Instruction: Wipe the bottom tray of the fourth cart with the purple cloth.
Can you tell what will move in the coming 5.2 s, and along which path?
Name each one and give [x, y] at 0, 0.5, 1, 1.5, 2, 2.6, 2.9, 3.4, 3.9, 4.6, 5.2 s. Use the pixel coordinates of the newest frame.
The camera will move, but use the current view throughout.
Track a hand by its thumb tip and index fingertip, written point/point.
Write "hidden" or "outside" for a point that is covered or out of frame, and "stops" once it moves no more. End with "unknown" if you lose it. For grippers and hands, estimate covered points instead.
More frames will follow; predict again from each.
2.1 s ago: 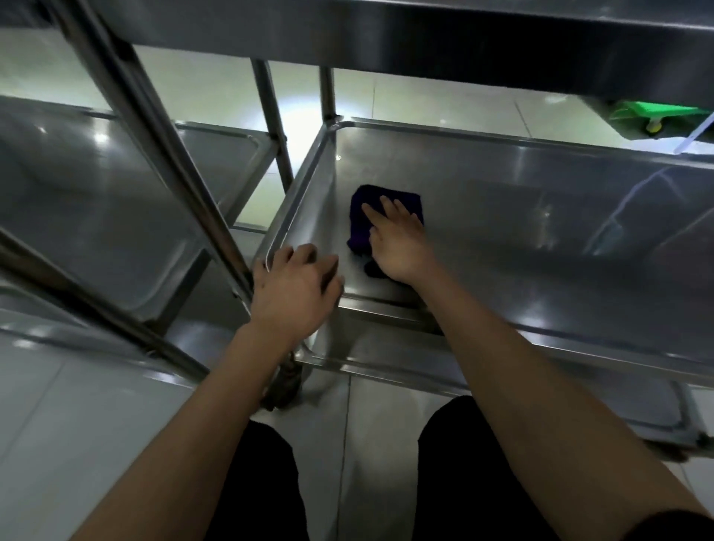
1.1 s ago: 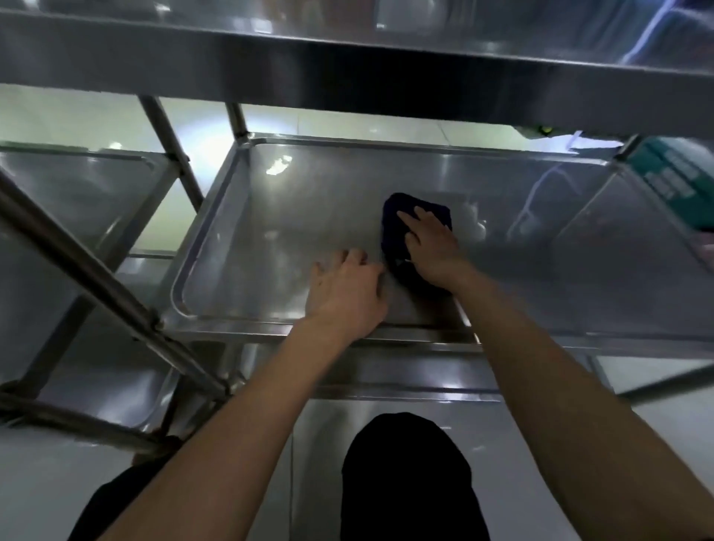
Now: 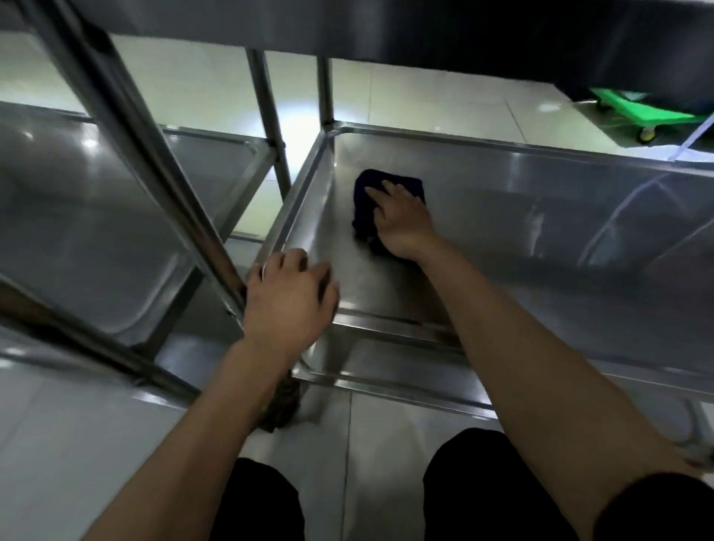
purple cloth: [388, 207] [344, 220] [528, 288] [551, 301] [606, 304] outside outside outside outside outside outside
left hand: [332, 283]/[322, 270] [332, 284]/[321, 272] [483, 324]/[479, 316] [502, 348]/[496, 342] [573, 333]/[557, 325] [707, 359]/[686, 344] outside/[695, 348] outside/[708, 340] [660, 322]/[640, 312] [712, 332]/[682, 317] outside
right hand: [378, 207]/[369, 187] [343, 225]/[327, 204] [529, 301]/[518, 268] [533, 300]/[546, 279] [593, 297]/[584, 263] outside outside outside outside outside outside

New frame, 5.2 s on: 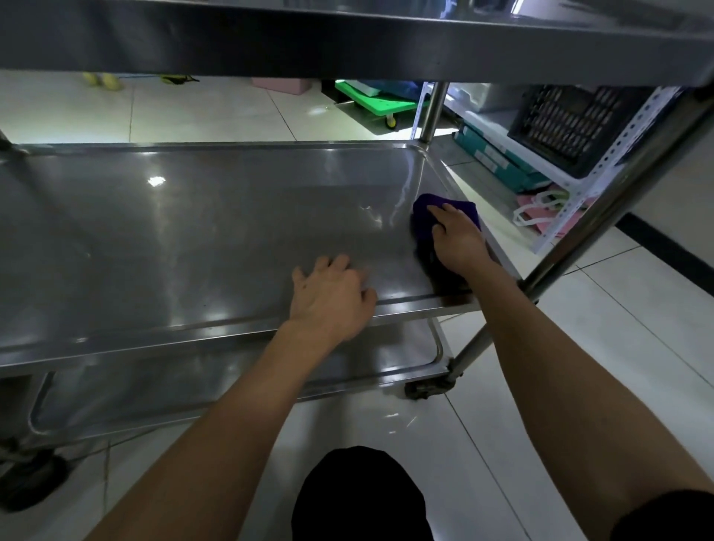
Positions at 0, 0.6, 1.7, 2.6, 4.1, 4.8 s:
purple cloth: [447, 230] [257, 225] [432, 211] [444, 290] [143, 376] [180, 397]
left hand: [368, 286]/[362, 281] [209, 282]/[216, 277] [398, 301]/[368, 285] [403, 314]/[368, 276] [106, 424]/[100, 371] [82, 471]/[80, 440]
right hand: [439, 222]/[434, 205] [240, 222]/[232, 205] [425, 205]/[421, 191] [426, 310]/[435, 275] [155, 410]/[129, 376] [177, 396]/[178, 371]

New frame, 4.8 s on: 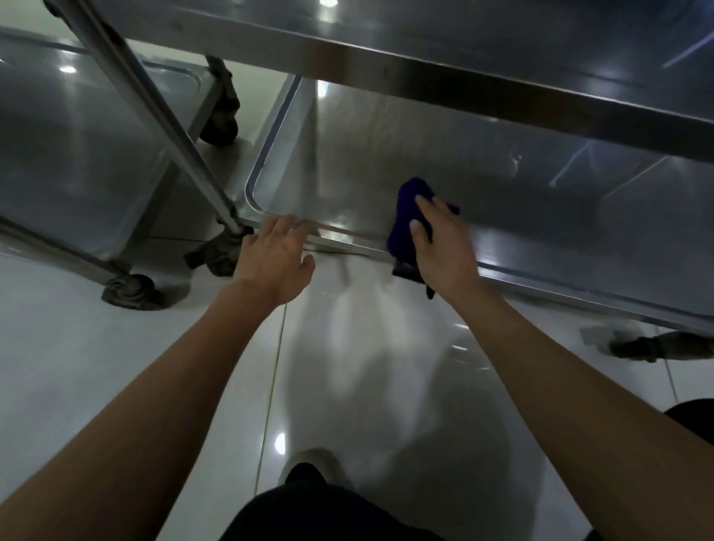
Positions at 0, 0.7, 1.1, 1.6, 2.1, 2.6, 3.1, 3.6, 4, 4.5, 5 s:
purple cloth: [417, 225] [422, 228] [400, 219] [320, 193] [285, 180] [465, 226] [528, 230] [422, 177] [320, 149] [349, 141] [480, 211]
left hand: [309, 256]/[309, 226] [306, 252]/[305, 228] [284, 245]/[281, 224] [260, 246]/[264, 221] [257, 244]/[258, 217] [392, 255]/[401, 239] [418, 266]/[424, 248] [322, 220]/[319, 206] [318, 224]/[310, 207] [322, 221]/[318, 209] [434, 271]/[441, 252]
right hand: [419, 222]/[421, 195] [419, 253]/[415, 223] [392, 237]/[388, 213] [311, 209]/[304, 186] [282, 199]/[275, 170] [465, 244]/[461, 215] [526, 245]/[524, 215] [417, 190]/[410, 164] [317, 160]/[306, 136] [344, 154]/[336, 130] [480, 231]/[474, 201]

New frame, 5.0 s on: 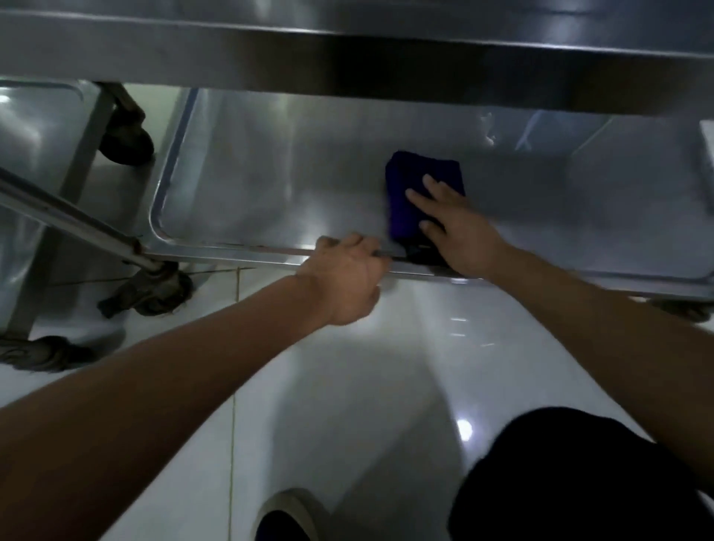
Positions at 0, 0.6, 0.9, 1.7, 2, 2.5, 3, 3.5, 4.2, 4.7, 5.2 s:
purple cloth: [424, 199] [468, 236] [538, 238] [690, 243] [564, 205] [445, 179] [632, 191] [659, 184] [444, 171] [554, 243] [664, 278]
left hand: [378, 280]/[386, 255] [452, 290]/[434, 266] [498, 288]/[495, 255] [569, 284]/[567, 254] [442, 249]/[438, 227] [409, 245]/[409, 222] [561, 258]/[563, 236] [565, 252]/[563, 234] [421, 238]/[419, 226] [496, 275]/[491, 261] [575, 294]/[577, 272]
right hand: [427, 222]/[416, 188] [470, 260]/[454, 221] [536, 269]/[526, 226] [685, 251]/[676, 221] [545, 213]/[544, 180] [435, 193]/[425, 163] [620, 197]/[618, 169] [644, 187]/[647, 159] [432, 186]/[420, 159] [544, 257]/[533, 226] [642, 310]/[655, 266]

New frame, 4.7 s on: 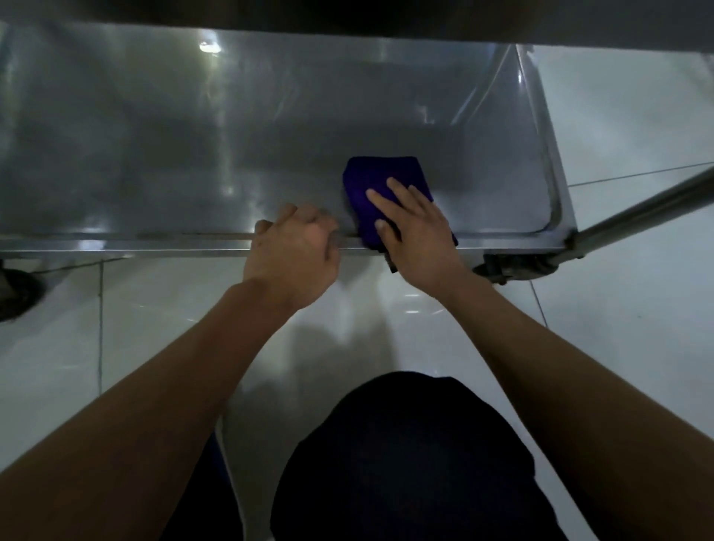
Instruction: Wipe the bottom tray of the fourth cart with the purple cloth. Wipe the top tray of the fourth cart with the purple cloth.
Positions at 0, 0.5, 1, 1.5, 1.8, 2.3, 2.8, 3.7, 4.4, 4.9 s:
purple cloth: [393, 204] [495, 230] [546, 277] outside hidden hidden hidden hidden hidden hidden
left hand: [328, 241]/[330, 227] [403, 252]/[411, 231] [468, 254]/[475, 242] unknown
right hand: [383, 219]/[375, 189] [479, 263]/[488, 220] [530, 299]/[539, 259] outside unknown

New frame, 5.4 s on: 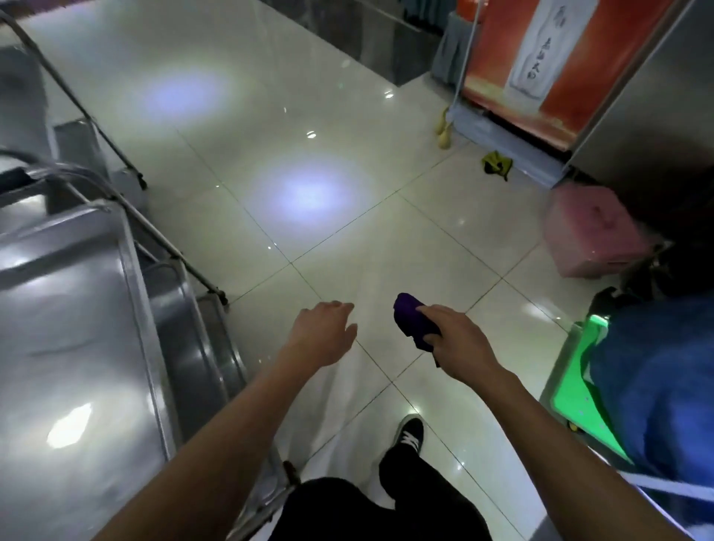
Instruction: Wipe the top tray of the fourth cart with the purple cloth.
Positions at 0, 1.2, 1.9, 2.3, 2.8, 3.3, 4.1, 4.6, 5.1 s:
purple cloth: [416, 321] [259, 256] [304, 342] [284, 397] [245, 432] [248, 436] [256, 466] [229, 384] [226, 395]
left hand: [354, 323]/[348, 307] [251, 301]/[244, 314] [338, 397]/[328, 411] [314, 430]/[302, 443] [287, 448]/[279, 456] [290, 460]/[285, 468] [291, 459]/[285, 468] [265, 405]/[255, 412] [266, 426]/[256, 435]
right hand: [432, 337]/[418, 311] [266, 247]/[249, 256] [308, 332]/[296, 347] [288, 390]/[273, 404] [251, 427]/[234, 435] [255, 438]/[242, 447] [265, 463]/[253, 479] [235, 382]/[223, 390] [231, 397]/[218, 404]

